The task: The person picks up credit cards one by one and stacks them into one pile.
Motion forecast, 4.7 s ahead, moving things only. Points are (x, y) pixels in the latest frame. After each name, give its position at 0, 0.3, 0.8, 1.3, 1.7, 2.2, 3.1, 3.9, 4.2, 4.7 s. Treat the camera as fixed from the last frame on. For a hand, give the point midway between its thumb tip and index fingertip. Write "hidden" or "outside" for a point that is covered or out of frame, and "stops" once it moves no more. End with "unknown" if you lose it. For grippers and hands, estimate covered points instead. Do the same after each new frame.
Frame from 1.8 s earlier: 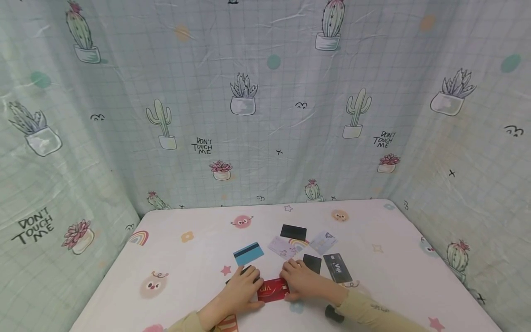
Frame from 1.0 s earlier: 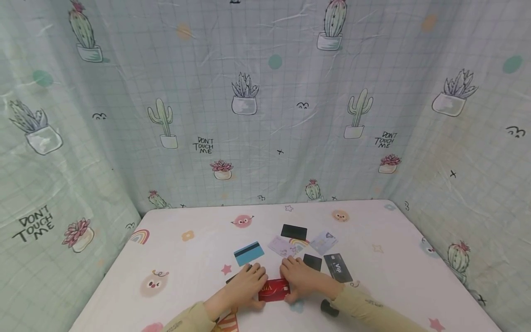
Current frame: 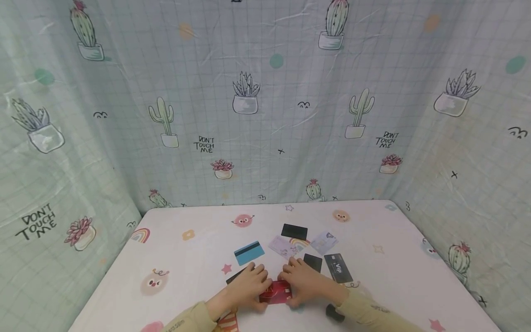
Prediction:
red VIP card: (275, 292) (276, 292) (276, 289) (277, 283) (277, 278) stops
left hand: (268, 296) (269, 296) (270, 293) (270, 286) (270, 281) (270, 280) (269, 280) (269, 281) (269, 281) (265, 284)
right hand: (280, 294) (280, 294) (281, 291) (282, 285) (282, 280) stops

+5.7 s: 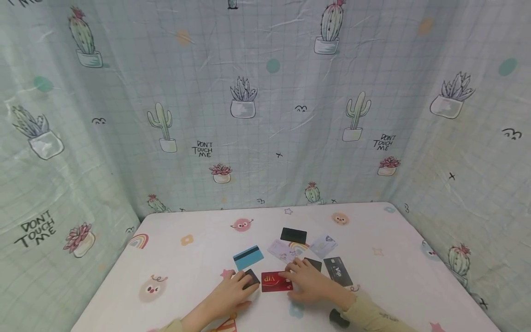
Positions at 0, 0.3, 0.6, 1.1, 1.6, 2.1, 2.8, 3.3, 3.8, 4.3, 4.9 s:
left hand: (254, 297) (250, 298) (247, 299) (241, 300) (237, 297) stops
right hand: (281, 286) (280, 286) (278, 286) (274, 289) (265, 290) (256, 288) (250, 284) stops

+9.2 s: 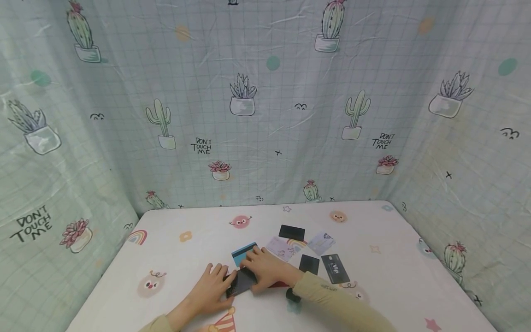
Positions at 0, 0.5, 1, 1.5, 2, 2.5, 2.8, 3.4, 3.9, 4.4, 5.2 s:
black card with chip: (241, 282) (242, 284) (245, 286) (249, 287) (254, 285) (259, 283) (262, 286) (268, 285) (273, 283) (275, 280) (274, 279)
left hand: (234, 287) (232, 289) (233, 292) (238, 293) (243, 290) (247, 289) (250, 290) (256, 290) (261, 287) (262, 284) (262, 283)
right hand: (243, 280) (243, 282) (247, 284) (252, 286) (259, 283) (265, 282) (269, 284) (276, 285) (281, 284) stops

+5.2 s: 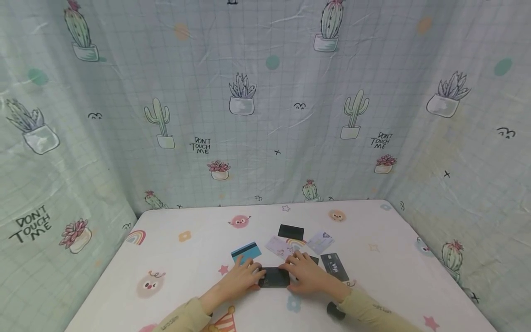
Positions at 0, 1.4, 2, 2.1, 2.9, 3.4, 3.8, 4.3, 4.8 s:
left hand: (262, 282) (261, 281) (261, 283) (261, 282) (261, 282) (262, 282) (261, 281) (253, 277) (243, 275)
right hand: (281, 279) (280, 278) (280, 278) (280, 278) (280, 278) (281, 278) (280, 275) (277, 269) (271, 265)

